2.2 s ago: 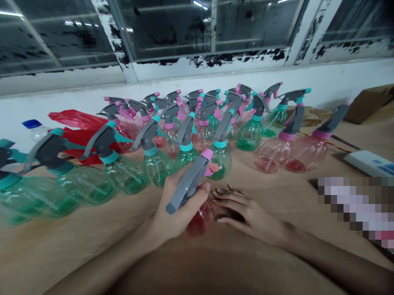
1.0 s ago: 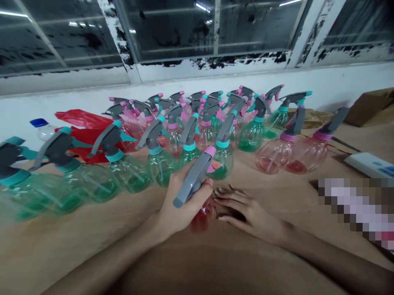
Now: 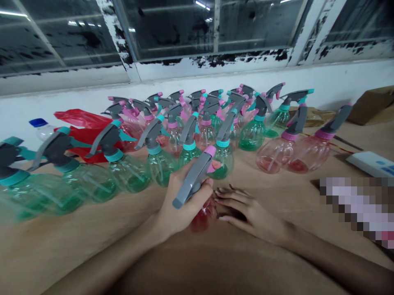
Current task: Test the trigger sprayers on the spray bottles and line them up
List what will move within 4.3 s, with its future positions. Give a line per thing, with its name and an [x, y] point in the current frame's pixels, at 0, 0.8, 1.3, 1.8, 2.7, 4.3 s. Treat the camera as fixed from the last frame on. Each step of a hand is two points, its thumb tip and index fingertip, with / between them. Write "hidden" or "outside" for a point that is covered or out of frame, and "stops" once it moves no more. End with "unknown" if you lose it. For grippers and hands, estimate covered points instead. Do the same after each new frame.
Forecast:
pink spray bottle with grey trigger head: [198, 201] [200, 203] [200, 215] [200, 214] [199, 217] hidden
left hand: [210, 180]/[212, 181] [211, 180]/[217, 176] [214, 188]/[217, 190] [213, 188]/[218, 183] [213, 188]/[221, 188] unknown
right hand: [224, 221]/[214, 202] [234, 224]/[222, 206] [241, 225]/[230, 207] [241, 227]/[231, 208] [239, 233]/[229, 210] [235, 231]/[225, 208]

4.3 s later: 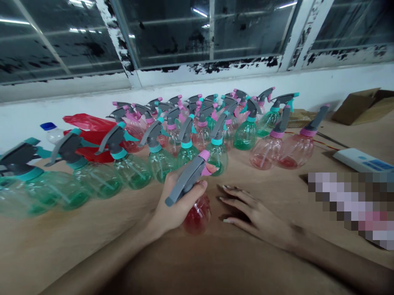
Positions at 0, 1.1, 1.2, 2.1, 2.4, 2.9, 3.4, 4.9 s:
pink spray bottle with grey trigger head: hidden [196, 202] [196, 202] [227, 190] [259, 165] [245, 148] [242, 142] [244, 145]
pink spray bottle with grey trigger head: [272, 143] [272, 143] [272, 143] [272, 143] [272, 143] [272, 143] [272, 143] [225, 197]
right hand: [229, 221]/[220, 200] [224, 231]/[215, 199] [224, 230]/[215, 199] [230, 225]/[232, 184] [252, 189]/[260, 166] [244, 162]/[252, 147] [247, 153]/[255, 137] [213, 234]/[217, 196]

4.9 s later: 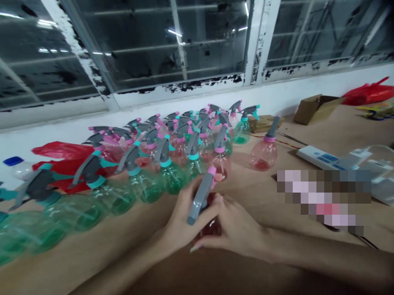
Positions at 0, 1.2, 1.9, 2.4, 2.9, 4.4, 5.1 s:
pink spray bottle with grey trigger head: [206, 211] [162, 228] [162, 225] [165, 228] [164, 227] hidden [162, 227]
left hand: [219, 200]/[221, 178] [162, 210]/[165, 206] [165, 203]/[173, 188] [167, 206]/[176, 192] [167, 207]/[173, 201] unknown
right hand: [194, 253]/[198, 212] [203, 227]/[194, 203] stops

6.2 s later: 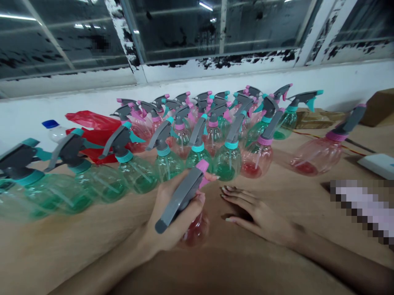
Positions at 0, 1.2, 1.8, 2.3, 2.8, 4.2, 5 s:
pink spray bottle with grey trigger head: [190, 216] [191, 216] [191, 216] [192, 216] [191, 219] [278, 216] [307, 154]
right hand: [231, 220]/[222, 196] [231, 220]/[222, 196] [231, 220]/[222, 196] [231, 220]/[222, 197] [231, 220]/[223, 196] [293, 250]/[280, 200] [303, 168]/[306, 152]

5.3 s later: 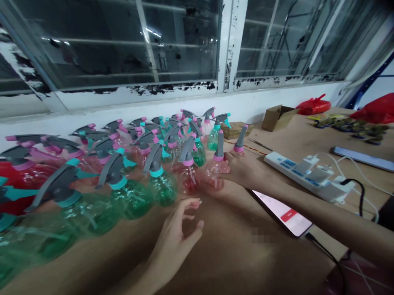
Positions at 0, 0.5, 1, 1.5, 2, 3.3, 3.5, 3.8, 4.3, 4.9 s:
pink spray bottle with grey trigger head: [238, 152] [238, 152] [236, 156] [239, 199] [116, 294] outside outside outside outside outside
left hand: [198, 223]/[199, 206] [202, 221]/[204, 208] [220, 224]/[222, 211] [220, 221]/[216, 199] [139, 273]/[134, 221] [89, 267]/[111, 237] [90, 264]/[109, 239] [92, 261]/[101, 253] [92, 259]/[93, 253] [90, 258]/[110, 228]
right hand: [217, 172]/[220, 164] [226, 168]/[229, 161] [233, 151]/[235, 146] [234, 191]/[235, 183] outside/[125, 271] [164, 265]/[156, 230] [165, 265]/[156, 230] [167, 264]/[157, 230] stops

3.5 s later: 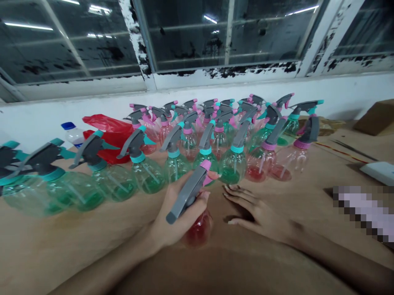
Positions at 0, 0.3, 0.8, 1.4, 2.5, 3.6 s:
left hand: [207, 191]/[215, 180] [209, 189]/[211, 187] [208, 188]/[205, 186] [205, 187]/[213, 173] [203, 187]/[210, 173] [202, 190]/[210, 187]

